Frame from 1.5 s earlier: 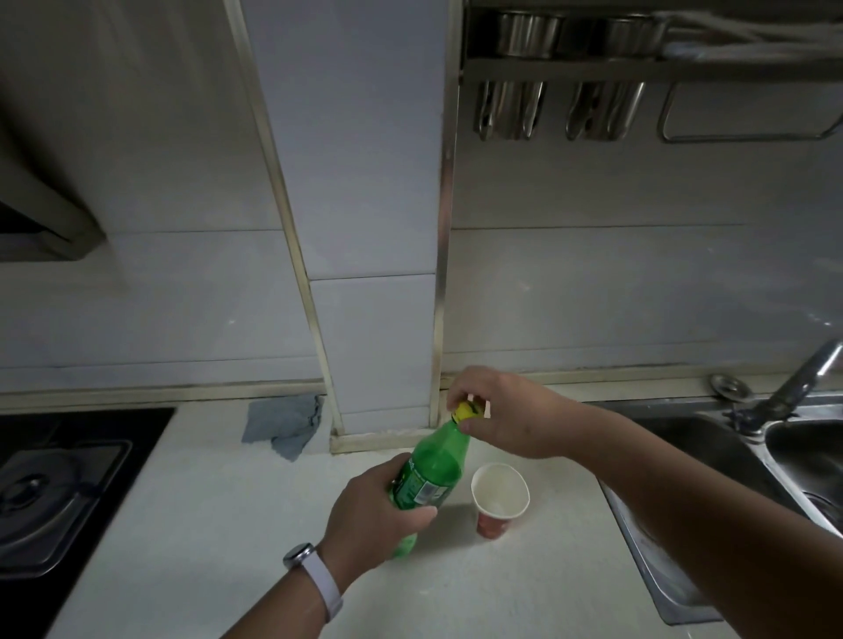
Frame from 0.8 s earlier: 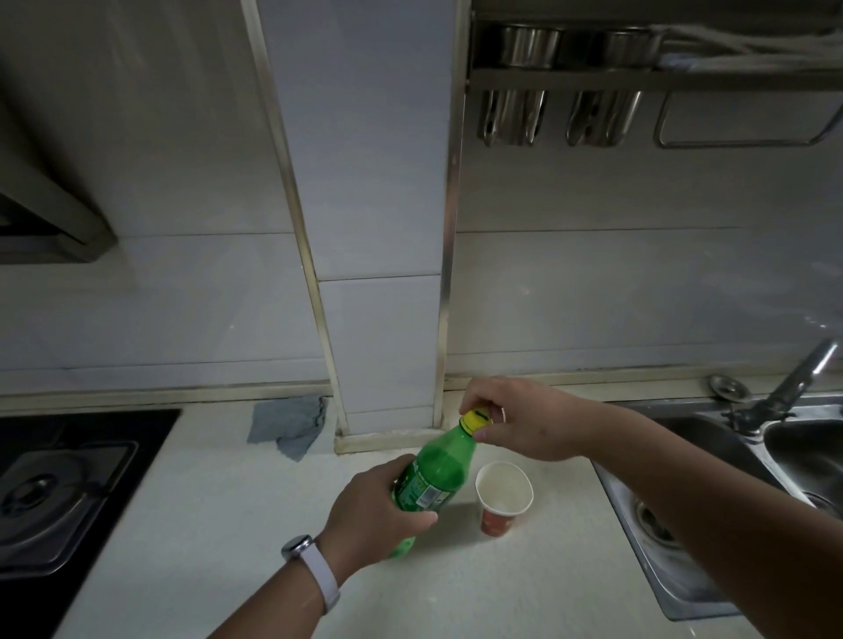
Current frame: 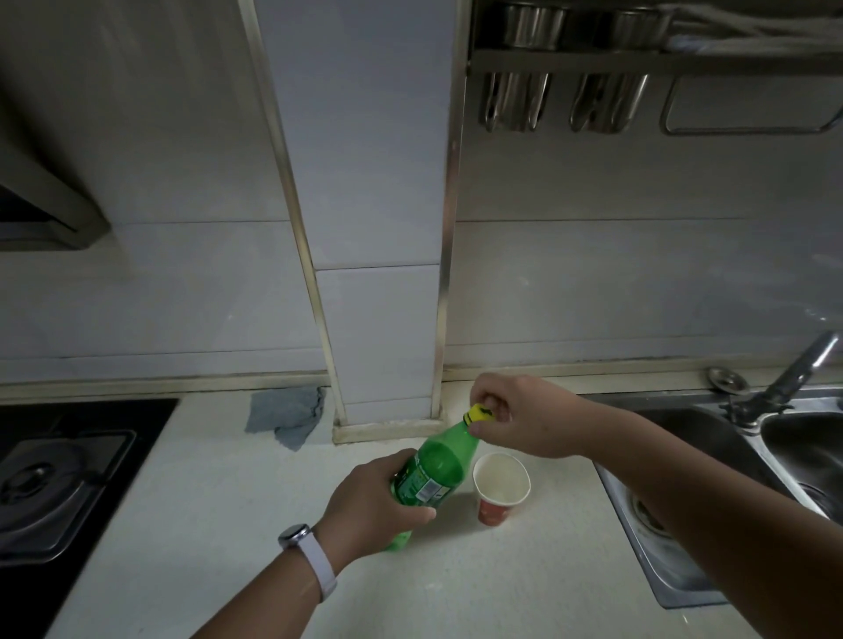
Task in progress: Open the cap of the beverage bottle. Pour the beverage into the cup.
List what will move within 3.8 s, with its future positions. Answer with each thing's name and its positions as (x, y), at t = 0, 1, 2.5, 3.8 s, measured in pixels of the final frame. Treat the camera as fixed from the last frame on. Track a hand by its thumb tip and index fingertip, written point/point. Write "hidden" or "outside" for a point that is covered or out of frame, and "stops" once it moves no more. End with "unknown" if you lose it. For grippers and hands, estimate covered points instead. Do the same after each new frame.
green plastic soda bottle: (429, 478) (434, 485) (431, 499) (423, 496)
yellow bottle cap: (478, 414) (486, 418) (570, 467) (568, 477)
left hand: (439, 510)/(432, 461) (443, 519)/(436, 476) (428, 526)/(427, 497) (414, 517)/(413, 490)
right hand: (468, 426)/(476, 412) (477, 430)/(482, 421) (566, 481)/(560, 458) (565, 488)/(561, 467)

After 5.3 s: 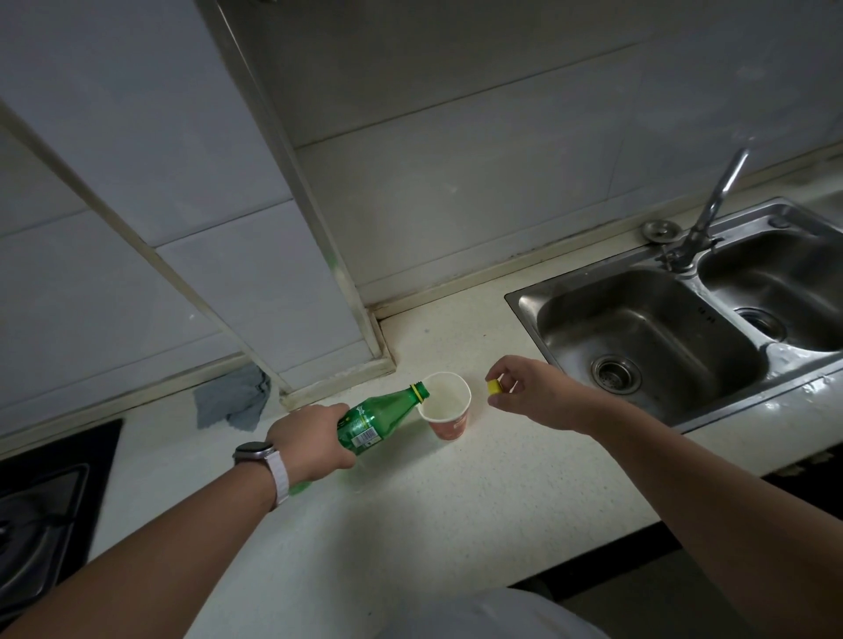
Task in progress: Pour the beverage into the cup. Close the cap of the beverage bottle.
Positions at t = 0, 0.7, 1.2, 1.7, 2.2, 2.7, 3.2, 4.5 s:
green plastic soda bottle: (357, 432) (361, 427) (325, 458) (297, 466) (290, 475) (301, 471) (303, 460) (287, 477)
yellow bottle cap: (494, 386) (443, 361) (358, 386) (317, 407) (310, 417) (323, 415) (327, 413) (318, 419)
left hand: (352, 455)/(347, 428) (370, 456)/(359, 422) (336, 496)/(325, 438) (306, 503)/(298, 453) (299, 509)/(290, 461) (309, 505)/(302, 450) (310, 489)/(305, 438) (289, 508)/(285, 471)
right hand: (490, 399)/(487, 382) (440, 370)/(436, 349) (363, 392)/(338, 374) (295, 399)/(355, 405) (291, 409)/(331, 397) (296, 393)/(328, 395) (316, 428)/(317, 402) (291, 414)/(336, 422)

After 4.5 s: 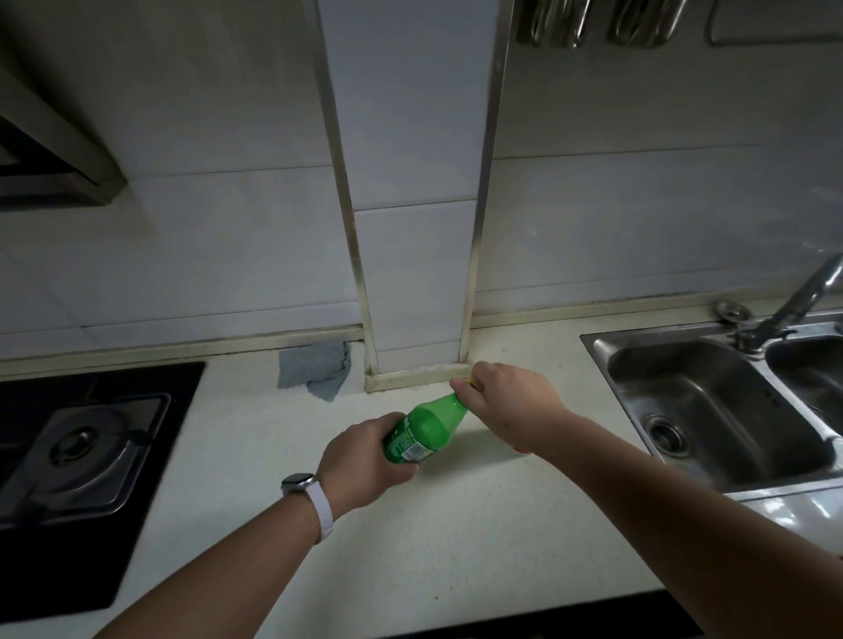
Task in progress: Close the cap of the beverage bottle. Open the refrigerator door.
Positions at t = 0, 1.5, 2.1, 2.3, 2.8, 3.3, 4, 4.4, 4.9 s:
green plastic soda bottle: (418, 436) (288, 483) outside hidden hidden hidden hidden hidden hidden
yellow bottle cap: (472, 387) (201, 368) hidden hidden hidden hidden hidden hidden hidden
left hand: (419, 464)/(414, 431) (333, 509)/(293, 468) outside unknown
right hand: (453, 376)/(483, 395) (337, 486)/(325, 518) outside unknown

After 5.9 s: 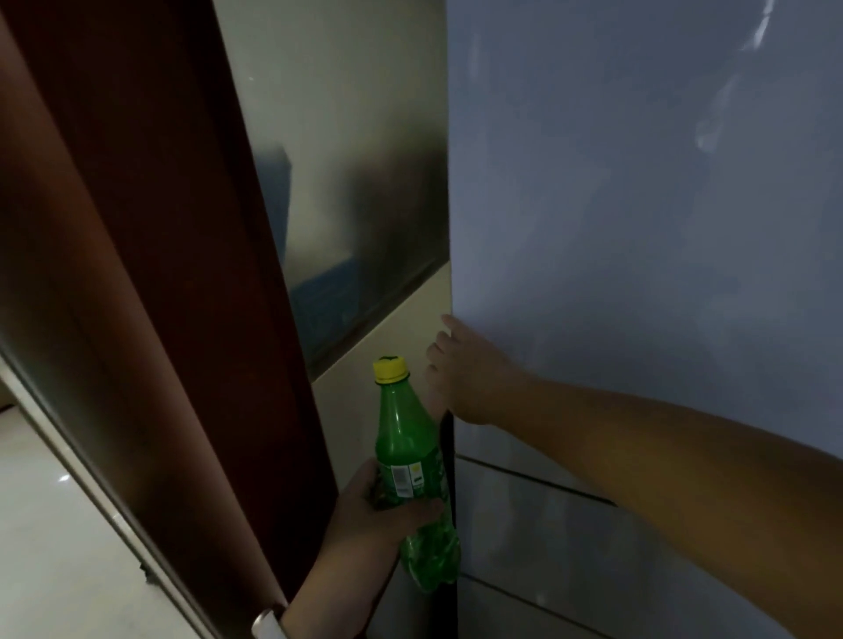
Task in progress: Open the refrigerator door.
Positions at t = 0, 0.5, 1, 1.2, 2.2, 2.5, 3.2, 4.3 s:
green plastic soda bottle: (412, 477) (416, 481) (353, 545) (325, 584) outside hidden hidden hidden
yellow bottle cap: (390, 369) (394, 367) (321, 398) (304, 420) outside hidden hidden hidden
pale upper refrigerator door: (652, 211) (660, 213) (640, 268) (682, 282) outside outside outside outside
left hand: (453, 521)/(422, 461) (453, 544)/(429, 466) (399, 634)/(375, 529) outside/(353, 568) outside unknown
right hand: (443, 380)/(442, 364) (451, 388)/(455, 367) (434, 463)/(446, 471) (439, 506)/(443, 511) outside unknown

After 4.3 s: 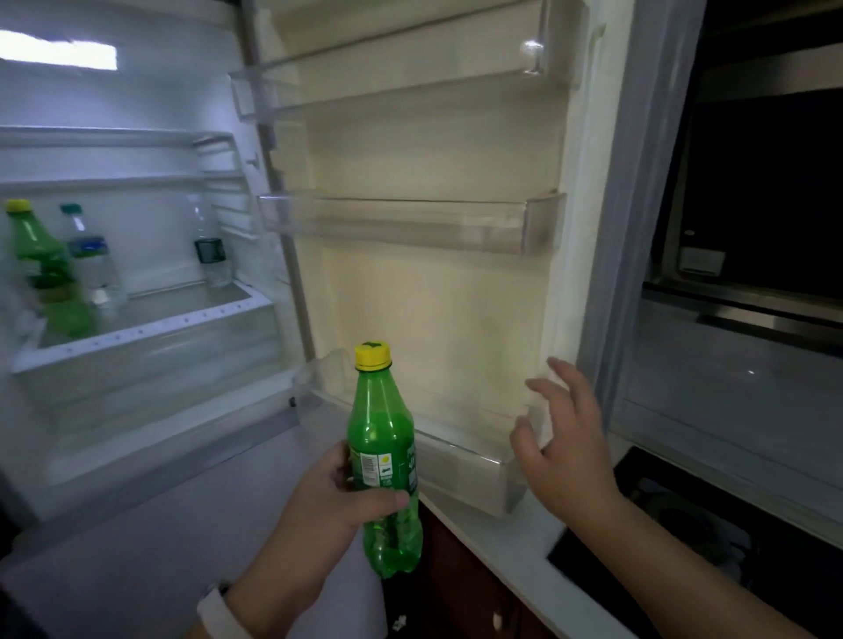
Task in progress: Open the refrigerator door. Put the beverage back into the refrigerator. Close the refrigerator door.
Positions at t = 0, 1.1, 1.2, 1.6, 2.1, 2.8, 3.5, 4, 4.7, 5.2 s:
green plastic soda bottle: (383, 465) (132, 350) (126, 338) (136, 319) (141, 255) (209, 248) stops
yellow bottle cap: (373, 356) (77, 224) (74, 213) (97, 227) (116, 184) (195, 195) stops
pale upper refrigerator door: (435, 244) (386, 201) stops
left hand: (403, 513)/(394, 456) (168, 371)/(149, 344) (160, 355)/(145, 331) (154, 328)/(146, 309) (151, 267)/(144, 250) (214, 262)/(210, 245) (218, 256)/(211, 249) (169, 269)/(161, 258) (166, 366)/(158, 353) (185, 473)/(166, 447)
right hand: (520, 417)/(525, 384) (163, 425)/(156, 416) (159, 409)/(151, 399) (159, 369)/(153, 365) (146, 298)/(152, 290) (207, 284)/(204, 281) (210, 283)/(216, 279) (195, 289)/(207, 279) (201, 368)/(211, 349) (230, 444)/(243, 425)

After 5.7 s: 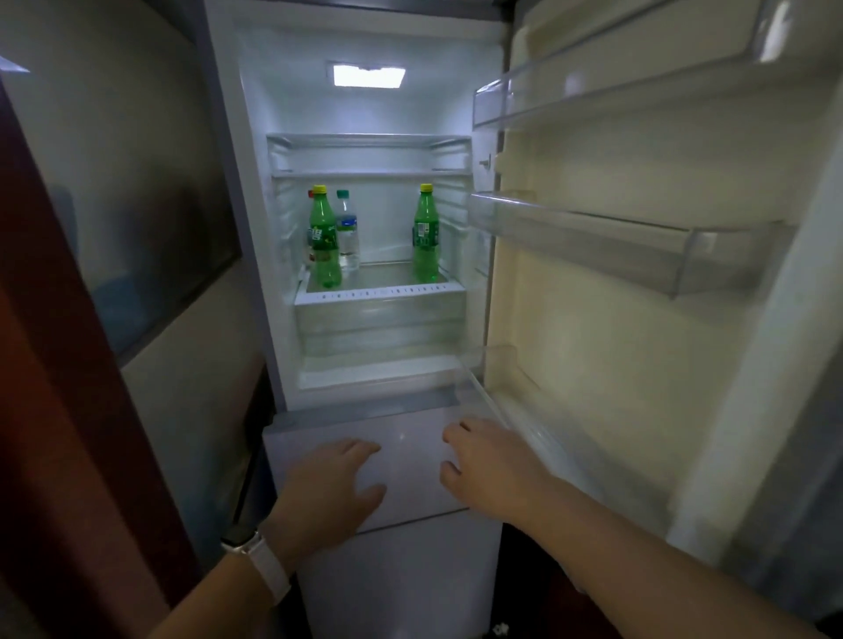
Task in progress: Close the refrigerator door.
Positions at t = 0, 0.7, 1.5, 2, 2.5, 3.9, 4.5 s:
pale upper refrigerator door: (632, 257) (682, 280) (730, 278) (710, 274) (620, 273) (393, 225) (374, 232)
left hand: (387, 482)/(377, 440) (536, 541)/(529, 484) outside outside/(781, 555) outside/(592, 543) (334, 438)/(270, 392) (308, 384)/(245, 348)
right hand: (441, 456)/(448, 441) (580, 611)/(576, 591) outside (842, 607)/(823, 461) (624, 566)/(602, 452) (333, 394)/(316, 338) (320, 359)/(300, 324)

